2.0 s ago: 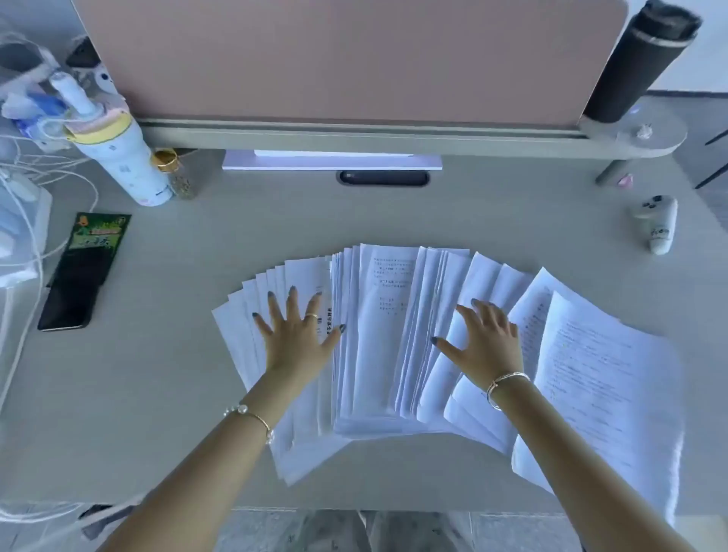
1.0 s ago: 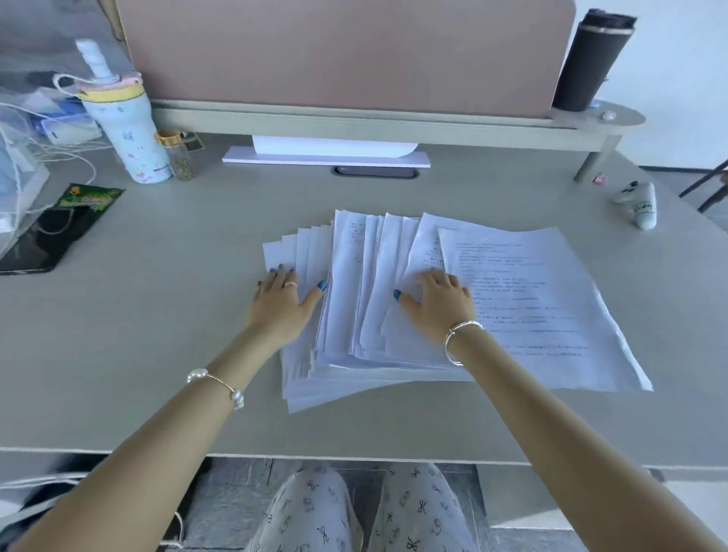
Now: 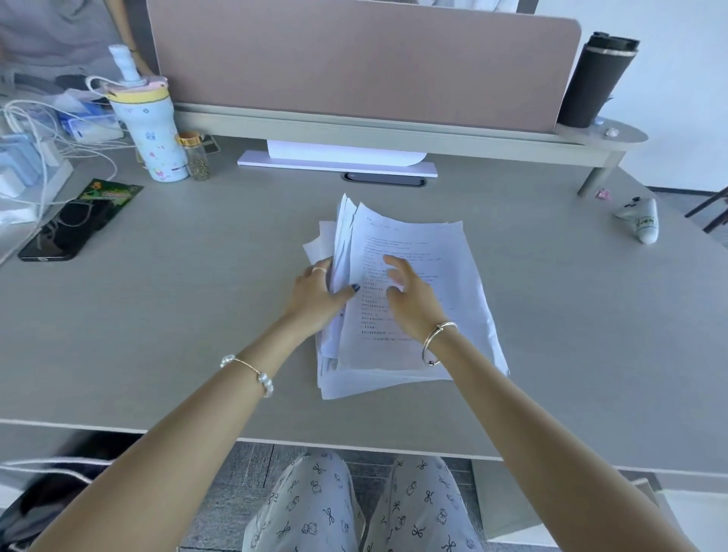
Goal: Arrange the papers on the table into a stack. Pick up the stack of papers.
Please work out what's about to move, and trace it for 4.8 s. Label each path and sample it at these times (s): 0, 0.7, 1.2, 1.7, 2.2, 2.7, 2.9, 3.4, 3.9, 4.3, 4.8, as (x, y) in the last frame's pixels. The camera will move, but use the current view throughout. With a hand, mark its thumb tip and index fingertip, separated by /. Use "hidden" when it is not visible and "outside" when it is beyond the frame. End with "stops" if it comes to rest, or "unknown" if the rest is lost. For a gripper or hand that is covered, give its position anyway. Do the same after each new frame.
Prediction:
stack of printed white papers: (404, 299) (404, 301) (408, 264) (443, 169) (418, 237) (427, 201) (427, 185) (430, 204) (436, 210) (447, 215) (460, 207)
left hand: (359, 283)/(341, 259) (366, 300)/(325, 291) (350, 278)/(333, 239) (379, 222)/(335, 148) (369, 266)/(353, 238) (377, 266)/(363, 246) (377, 257)/(363, 234) (379, 298)/(369, 274) (388, 259)/(381, 232) (399, 277)/(390, 251) (411, 277)/(402, 255)
right hand: (395, 287)/(383, 255) (439, 298)/(462, 306) (445, 275)/(470, 277) (467, 221)/(488, 206) (456, 262)/(472, 250) (447, 272)/(450, 267) (450, 258)/(457, 256) (441, 289)/(449, 283) (463, 260)/(467, 260) (462, 278)/(468, 278) (479, 281)/(483, 281)

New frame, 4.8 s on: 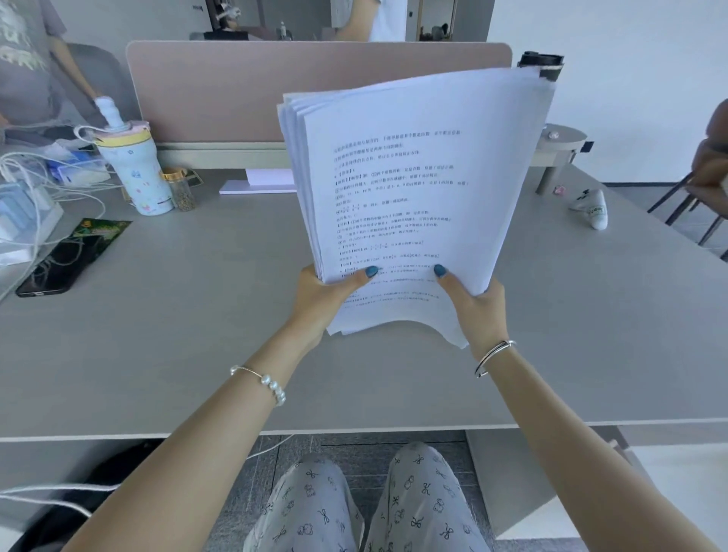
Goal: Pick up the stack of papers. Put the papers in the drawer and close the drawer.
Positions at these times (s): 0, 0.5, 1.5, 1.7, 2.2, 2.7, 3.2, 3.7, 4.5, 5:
stack of printed white papers: (409, 207) (480, 218) outside outside outside outside outside stops
light gray desk drawer: (680, 489) (680, 489) (680, 489) (680, 489) (680, 489) (680, 489) (680, 489) outside outside outside
left hand: (376, 272)/(365, 253) (436, 274)/(429, 262) outside outside outside outside outside outside outside outside
right hand: (437, 270)/(440, 270) (502, 281)/(504, 283) outside outside outside outside outside outside outside outside

